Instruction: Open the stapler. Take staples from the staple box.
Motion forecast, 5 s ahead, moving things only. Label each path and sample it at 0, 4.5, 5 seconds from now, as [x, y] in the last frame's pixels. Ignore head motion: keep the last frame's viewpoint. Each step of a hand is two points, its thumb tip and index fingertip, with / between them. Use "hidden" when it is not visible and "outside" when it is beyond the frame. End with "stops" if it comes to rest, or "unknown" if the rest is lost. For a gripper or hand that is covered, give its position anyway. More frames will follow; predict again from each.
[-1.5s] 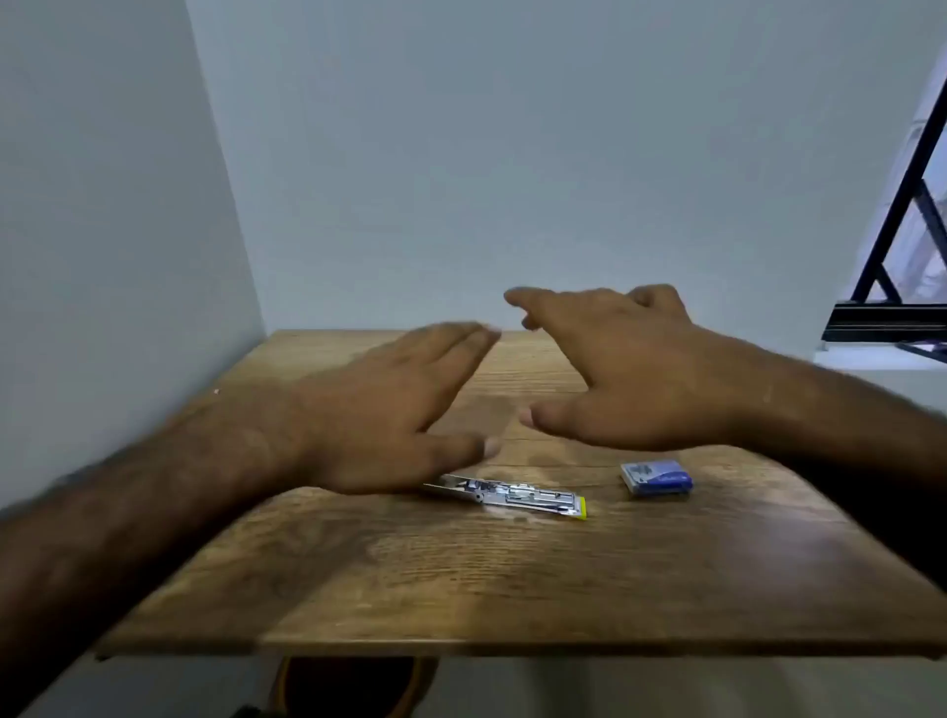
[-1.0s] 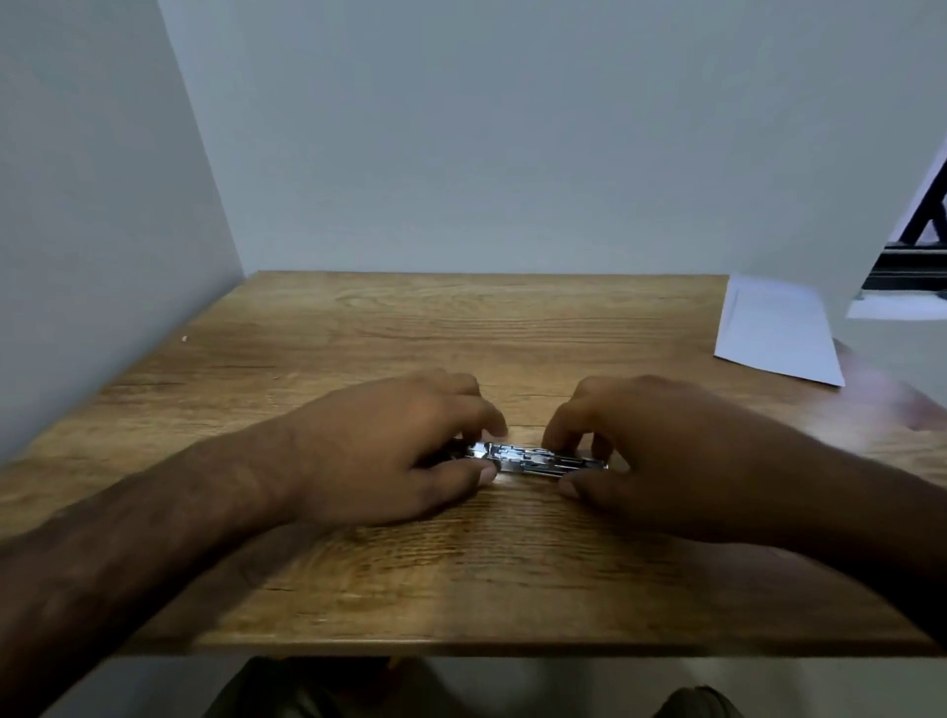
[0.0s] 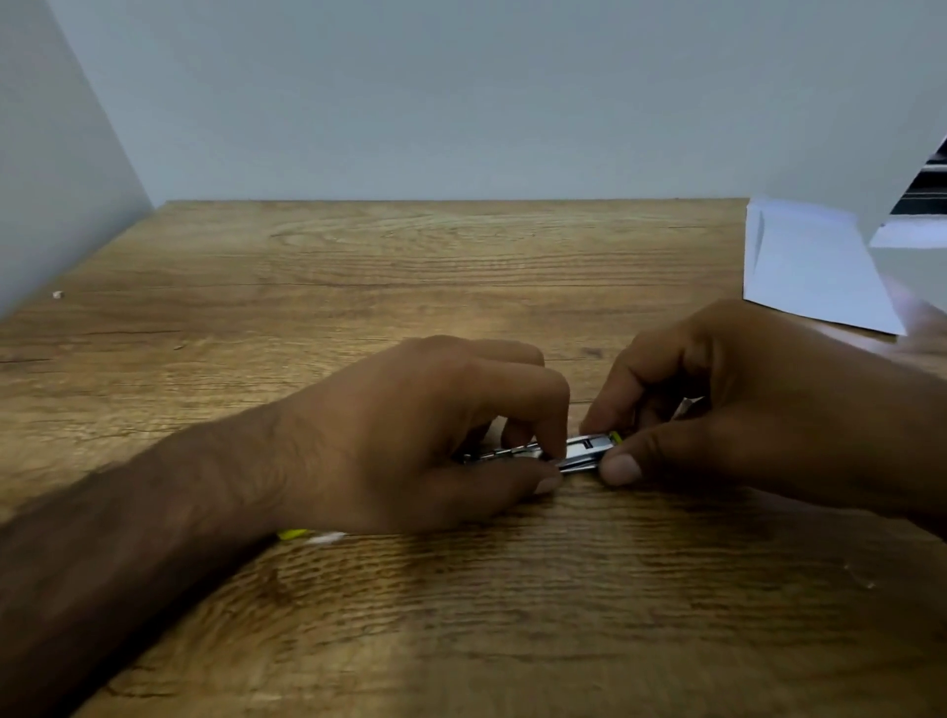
metal stapler with yellow tips: [518, 454] [498, 439] hidden

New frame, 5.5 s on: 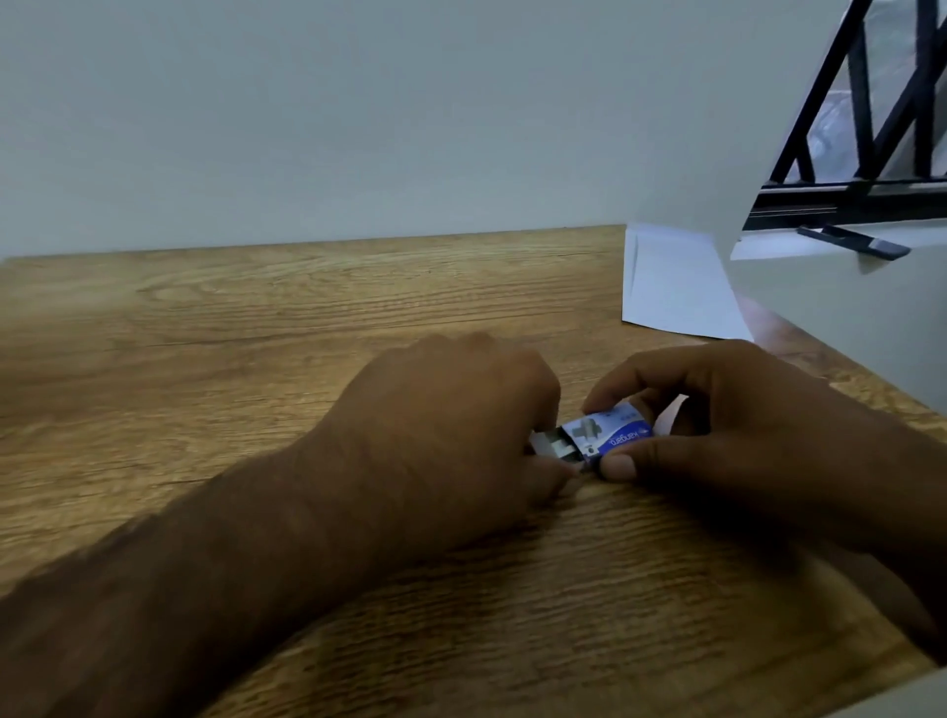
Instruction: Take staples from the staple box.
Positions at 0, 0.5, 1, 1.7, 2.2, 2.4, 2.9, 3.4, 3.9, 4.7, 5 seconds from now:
short strip of staples: hidden hidden hidden hidden hidden hidden [552, 436] [571, 413] [590, 389] [645, 393] [670, 394]
left hand: [588, 470]/[553, 425] [582, 461]/[552, 418] [575, 464]/[543, 423] [569, 464]/[543, 423] [570, 467]/[543, 421] [570, 459]/[547, 420] [574, 454]/[548, 427] [574, 459]/[552, 422] [561, 455]/[553, 424] stops
right hand: [594, 471]/[578, 406] [607, 448]/[567, 398] [567, 443]/[533, 427] [564, 452]/[553, 439] [561, 450]/[551, 436] [561, 464]/[573, 464] [554, 418]/[557, 427] [565, 405]/[558, 394] [605, 388]/[579, 375] [626, 385]/[604, 373] [610, 475]/[580, 417]

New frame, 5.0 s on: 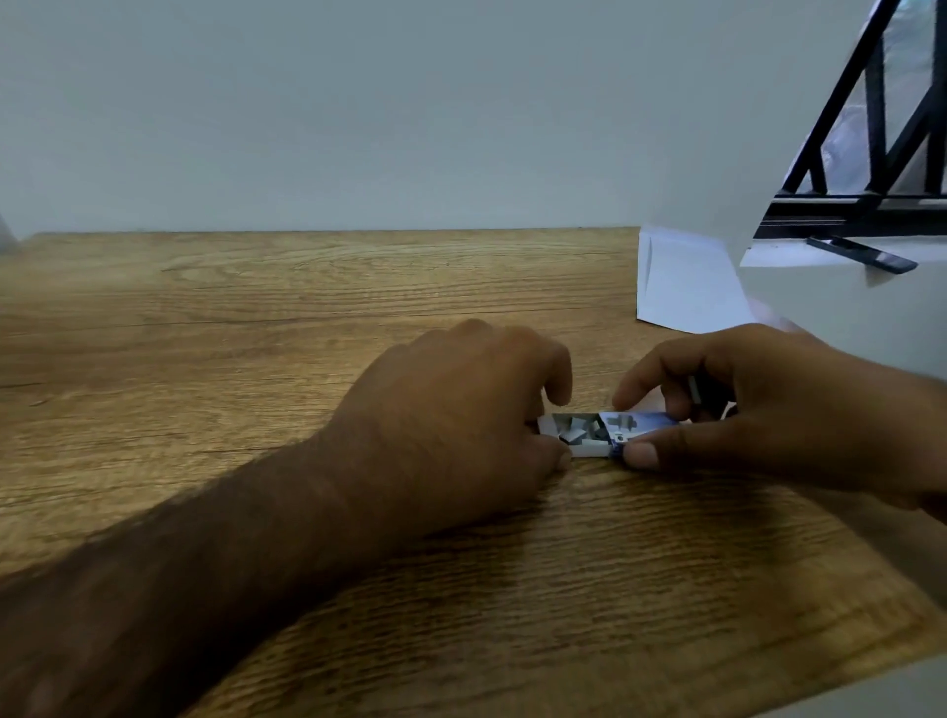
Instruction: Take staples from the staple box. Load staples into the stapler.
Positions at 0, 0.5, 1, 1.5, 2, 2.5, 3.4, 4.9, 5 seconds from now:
metal stapler with yellow tips: hidden hidden hidden [369, 490] [369, 490] [378, 460] [345, 446] [315, 447] [317, 446]
small blue and white staple box: [620, 434] [605, 428] [590, 426] [598, 397] [572, 440] stops
short strip of staples: [694, 389] [664, 389] [643, 392] [659, 359] [565, 377] [414, 371] [384, 427] hidden hidden
left hand: [580, 443]/[578, 402] [579, 433]/[575, 405] [576, 424]/[565, 423] [466, 403]/[454, 413] [416, 540]/[451, 448] [399, 479]/[402, 446] [376, 474]/[376, 438] [368, 432]/[362, 409] [383, 428]/[378, 414]
right hand: [638, 461]/[602, 410] [606, 472]/[580, 425] [572, 472]/[566, 425] [626, 443]/[601, 387] [568, 438]/[532, 395] [409, 397]/[396, 389] [386, 441]/[361, 413] [418, 437]/[401, 415] [418, 436]/[401, 414]

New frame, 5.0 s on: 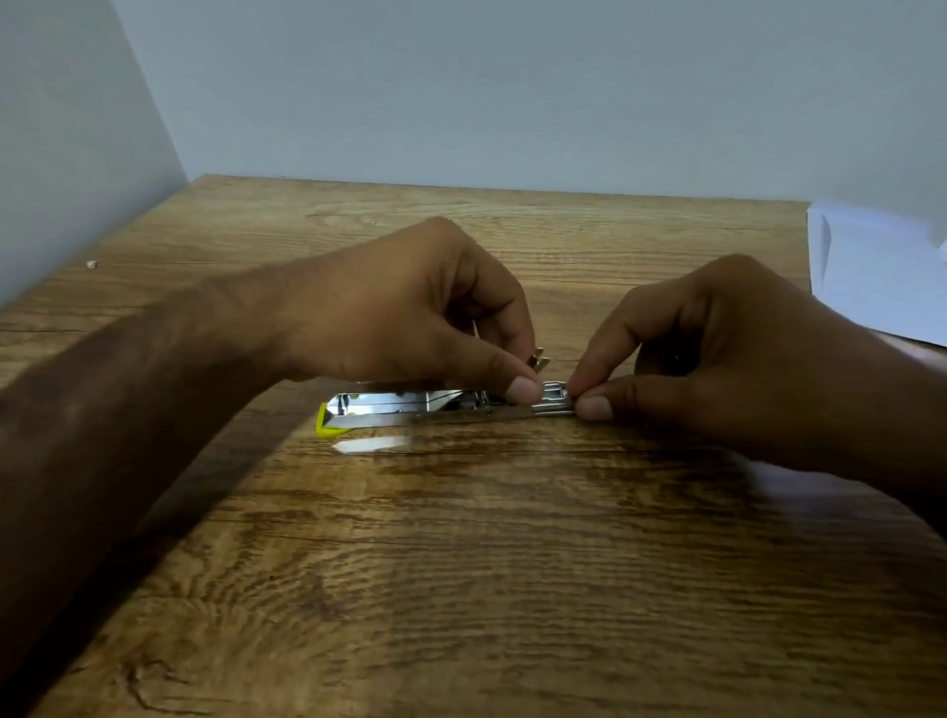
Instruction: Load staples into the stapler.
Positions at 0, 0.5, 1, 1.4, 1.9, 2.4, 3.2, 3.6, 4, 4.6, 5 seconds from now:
metal stapler with yellow tips: [481, 404] [498, 401] [524, 406] [526, 408] [533, 409] [518, 390] [543, 361] [539, 368] [562, 359] [574, 365] [577, 367]
left hand: [538, 394]/[527, 379] [558, 378]/[543, 373] [576, 388]/[562, 381] [581, 389]/[563, 388] [586, 383]/[564, 390] [506, 409]/[501, 388] [552, 316]/[544, 288] [565, 332]/[561, 317] [579, 333]/[581, 312] [600, 336]/[597, 322] [602, 338]/[592, 323]
right hand: [585, 409]/[561, 383] [587, 409]/[569, 382] [584, 410]/[571, 383] [596, 411]/[583, 383] [612, 408]/[599, 383] [615, 393]/[607, 375] [616, 335]/[582, 329] [600, 342]/[576, 330] [624, 344]/[609, 301] [631, 330]/[615, 292] [630, 326]/[614, 288]

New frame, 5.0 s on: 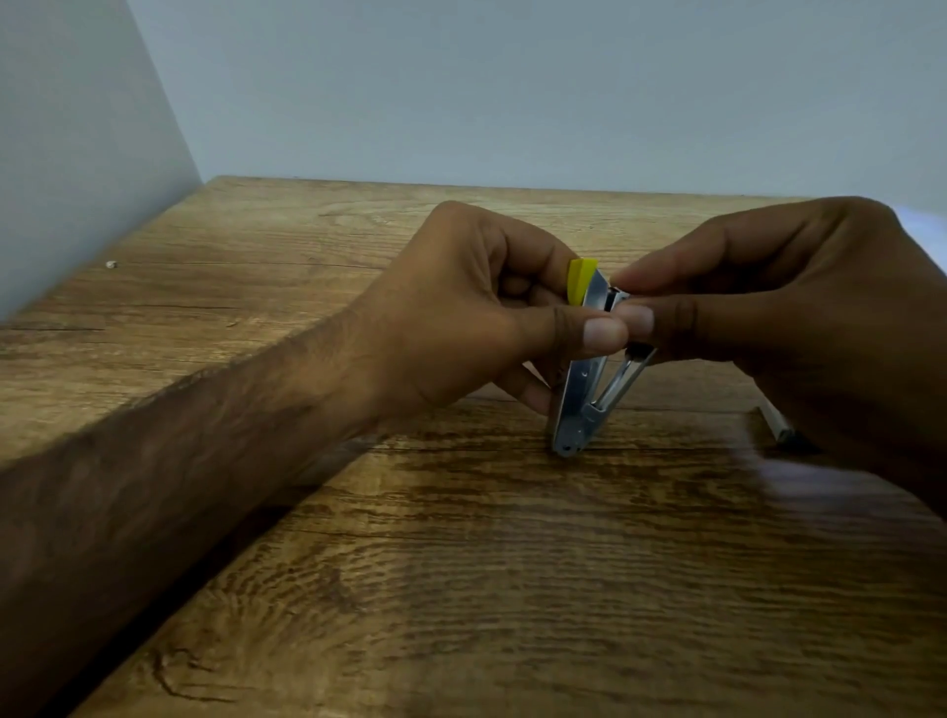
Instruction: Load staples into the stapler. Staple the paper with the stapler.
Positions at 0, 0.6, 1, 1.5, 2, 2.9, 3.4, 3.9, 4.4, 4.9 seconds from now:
metal stapler with yellow tips: [590, 366] [583, 319] [619, 305] [565, 293] [531, 396] [507, 427] [505, 435] [504, 443] [532, 428] [532, 428]
left hand: [614, 337]/[603, 322] [580, 273]/[575, 279] [638, 355]/[599, 288] [594, 358]/[538, 273] [547, 450]/[499, 360] [530, 475]/[501, 386] unknown
right hand: [643, 325]/[627, 287] [622, 347]/[605, 227] [582, 385]/[573, 192] [582, 367]/[570, 307] [556, 450]/[525, 387] [559, 451]/[528, 380] [770, 403]/[700, 347] [743, 415]/[689, 365] [857, 256]/[863, 234] [863, 287]/[856, 275]

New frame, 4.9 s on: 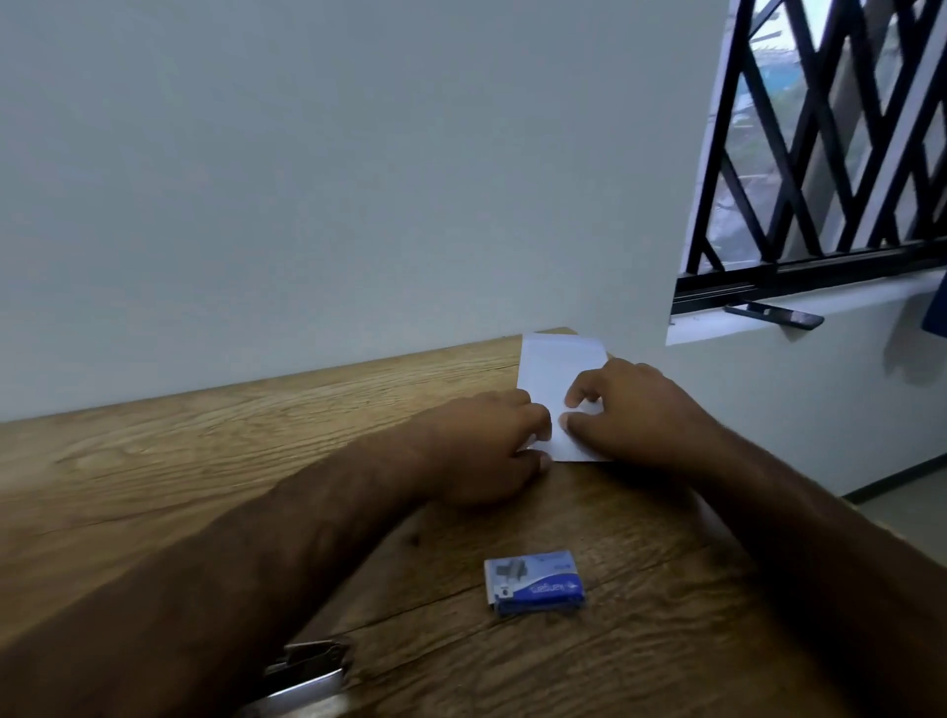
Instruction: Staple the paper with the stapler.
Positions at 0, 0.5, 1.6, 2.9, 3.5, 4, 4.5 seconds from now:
metal stapler with yellow tips: [296, 680] [296, 680] [218, 709] [353, 597] [311, 526] [319, 543] [312, 534]
white paper envelope: [562, 394] [384, 451] [175, 519] [161, 512] [129, 500] [165, 481] [188, 483]
left hand: [550, 453]/[549, 432] [365, 550]/[373, 519] [158, 647]/[189, 597] [162, 610]/[204, 577] [147, 568]/[187, 532] [134, 592]/[186, 539] [114, 561]/[142, 542]
right hand: [564, 415]/[563, 402] [375, 488]/[384, 462] outside [235, 653]/[228, 656] [195, 536]/[178, 589] [165, 502]/[187, 555] [177, 494]/[179, 548]

